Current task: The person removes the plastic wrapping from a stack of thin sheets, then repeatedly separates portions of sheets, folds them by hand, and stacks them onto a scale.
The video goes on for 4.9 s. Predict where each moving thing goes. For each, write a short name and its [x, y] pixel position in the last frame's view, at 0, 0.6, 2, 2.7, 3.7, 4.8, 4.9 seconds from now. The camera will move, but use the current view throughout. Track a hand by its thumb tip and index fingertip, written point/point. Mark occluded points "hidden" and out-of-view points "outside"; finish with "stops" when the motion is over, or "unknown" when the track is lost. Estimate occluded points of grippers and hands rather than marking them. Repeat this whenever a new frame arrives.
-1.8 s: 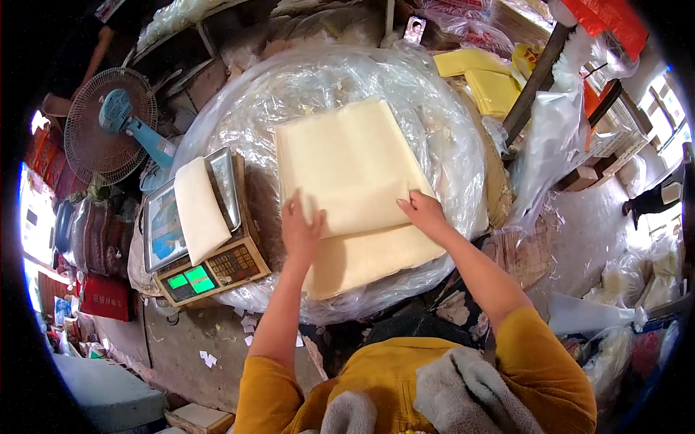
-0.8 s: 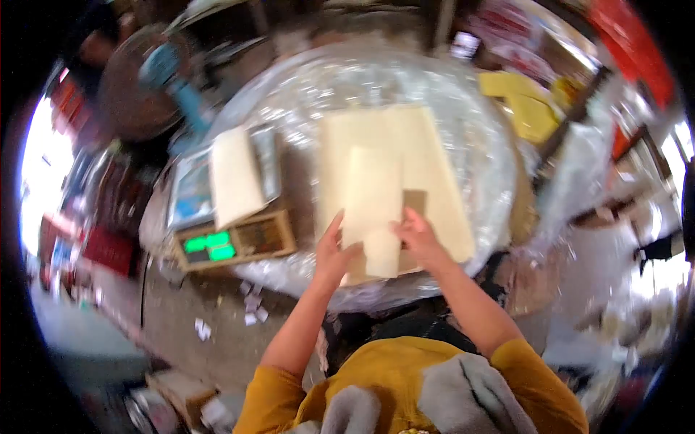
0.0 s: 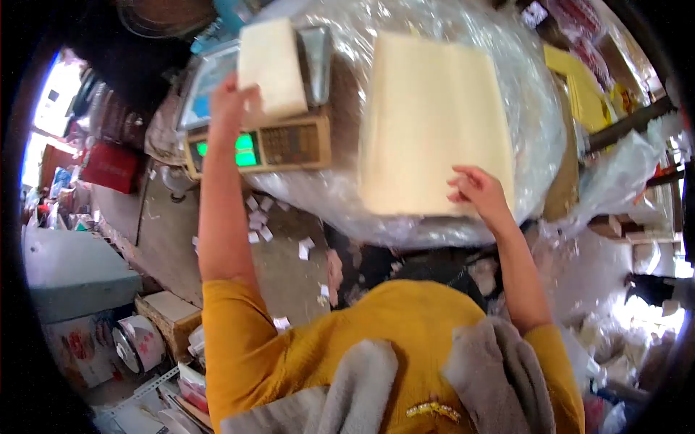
thin cream sheet: [437, 125] [442, 125] outside [458, 115] [444, 121] [441, 147] [442, 147]
left hand: [253, 90]/[248, 75] [364, 193]/[356, 172] [429, 166]/[427, 131] [375, 160]/[387, 154] [410, 165]/[414, 137] [410, 165]/[405, 129] [416, 176]/[416, 138]
right hand: [458, 182]/[453, 170] [392, 206]/[392, 205] [568, 69]/[566, 49] [534, 212]/[528, 198] [473, 160]/[475, 142] [476, 175]/[482, 164] [476, 171]/[487, 153]

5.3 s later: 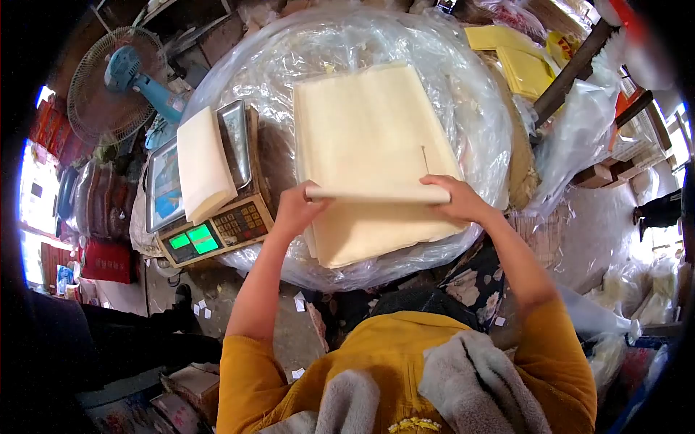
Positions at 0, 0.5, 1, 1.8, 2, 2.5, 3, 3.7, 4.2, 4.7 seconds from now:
thin cream sheet: [377, 187] [378, 166] [337, 173] [206, 155] [204, 161] stops
thin cream sheet: [364, 119] [364, 119] [364, 119] [364, 119] [364, 119] [378, 164] [376, 158] [361, 143] [390, 75] [382, 157]
left hand: [327, 202]/[323, 184] [363, 173]/[343, 150] [319, 204]/[297, 175] [203, 182]/[195, 168] [184, 205]/[185, 188] outside [357, 260]/[360, 247] [377, 204]/[363, 179] [384, 190]/[363, 158] [337, 231]/[347, 221]
right hand: [428, 205]/[426, 176] [402, 164]/[403, 140] [380, 227]/[383, 201] [372, 245]/[367, 239] [361, 257]/[360, 255] [355, 258]/[362, 254] [367, 209]/[369, 211] [398, 172]/[400, 164] [446, 139]/[434, 116] [454, 227]/[446, 214]

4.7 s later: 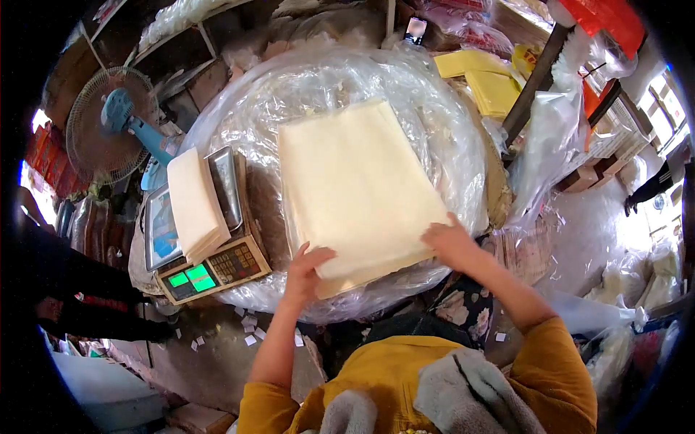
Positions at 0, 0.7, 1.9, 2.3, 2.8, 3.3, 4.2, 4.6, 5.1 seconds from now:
thin cream sheet: [358, 193] [362, 195] [351, 225] [362, 214] [364, 212] [361, 209] [358, 207] [369, 205] [363, 209]
left hand: [324, 265]/[332, 255] [347, 238]/[334, 211] [307, 239]/[293, 218] [323, 251]/[321, 237] [351, 253]/[328, 219] [332, 251]/[332, 228] [324, 225]/[309, 207] [347, 215]/[329, 194] [348, 215]/[329, 193]
right hand: [435, 252]/[426, 240] [406, 174]/[414, 155] [404, 245]/[386, 235] [407, 227]/[408, 221] [398, 221]/[404, 196] [413, 241]/[394, 210] [399, 202]/[409, 195] [392, 199]/[400, 170] [375, 210]/[374, 184]

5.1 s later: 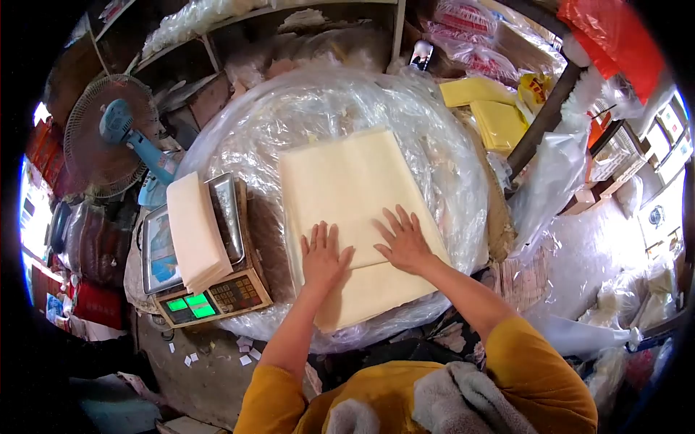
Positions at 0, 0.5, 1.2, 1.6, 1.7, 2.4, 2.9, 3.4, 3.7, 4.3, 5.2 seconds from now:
thin cream sheet: [364, 241] [331, 246] [196, 223] stops
thin cream sheet: [350, 179] [350, 179] [350, 179] [350, 179] [350, 179] [353, 238] [355, 236] [352, 231] [343, 208] [348, 140] [368, 248]
left hand: [350, 250]/[332, 227] [323, 286]/[296, 254] [178, 259]/[162, 242] [279, 313]/[266, 297] [286, 317]/[275, 301] [306, 321]/[292, 304] [312, 324]/[293, 305] [342, 297]/[339, 280] [357, 283]/[340, 258] [361, 270]/[344, 235] [309, 279]/[307, 272]
right hand: [378, 246]/[377, 220] [365, 295]/[366, 277] [384, 295]/[380, 280] [349, 317]/[349, 316] [346, 317]/[347, 317] [330, 323]/[332, 320] [328, 326]/[328, 321] [355, 297]/[350, 275] [372, 235]/[373, 231] [419, 211]/[405, 191] [439, 262]/[436, 250]

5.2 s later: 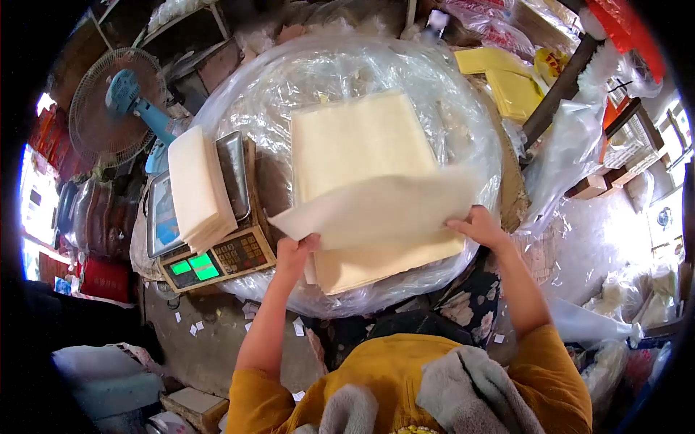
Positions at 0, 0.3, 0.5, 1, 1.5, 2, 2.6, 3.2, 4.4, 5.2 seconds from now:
thin cream sheet: [378, 206] [367, 189] [368, 188] [368, 188] [348, 208] [365, 204] [368, 201] [378, 197] [320, 192] [204, 186]
left hand: [315, 237]/[314, 231] [326, 218]/[309, 201] [357, 239]/[341, 209] [352, 243]/[342, 214] [302, 221]/[264, 199] [331, 246]/[317, 223] [332, 244]/[334, 222] [351, 204]/[335, 185] [304, 230]/[271, 194] [193, 204]/[184, 183]
right hand: [451, 224]/[447, 213] [430, 200]/[433, 190] [428, 198]/[434, 186] [405, 216]/[403, 194] [379, 232]/[356, 212] [415, 228]/[419, 223] [413, 242]/[404, 205] [409, 192]/[420, 177] [376, 228]/[380, 203] [406, 250]/[401, 241]

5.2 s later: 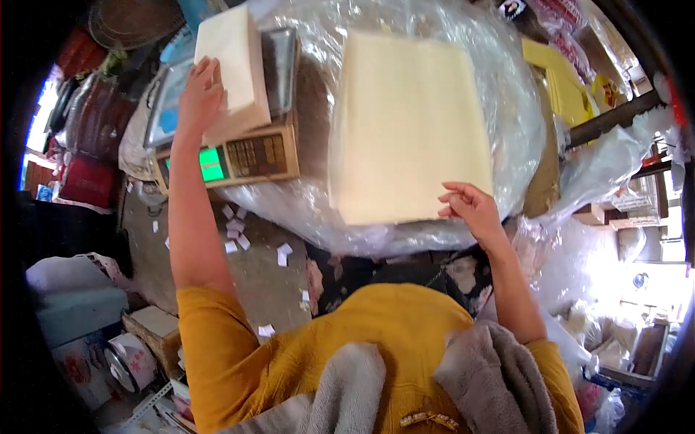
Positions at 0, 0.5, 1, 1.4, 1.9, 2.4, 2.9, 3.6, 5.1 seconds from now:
thin cream sheet: [413, 128] [413, 128] [416, 122] [424, 102] [449, 55] [437, 112] [422, 140] [410, 127] [410, 147]
left hand: [214, 91]/[211, 65] [237, 114]/[225, 81] [360, 214]/[371, 202] [404, 217]/[399, 180] [416, 183]/[413, 139] [408, 166]/[408, 139] [344, 153]/[347, 148] [393, 172]/[393, 139] [376, 177]/[377, 147]
right hand: [451, 197]/[444, 187] [383, 214]/[380, 214] [409, 167]/[408, 162] [444, 150]/[441, 144] [513, 90]/[503, 76] [463, 199]/[453, 179] [513, 180]/[508, 166] [450, 153]/[454, 132] [441, 190]/[446, 148]

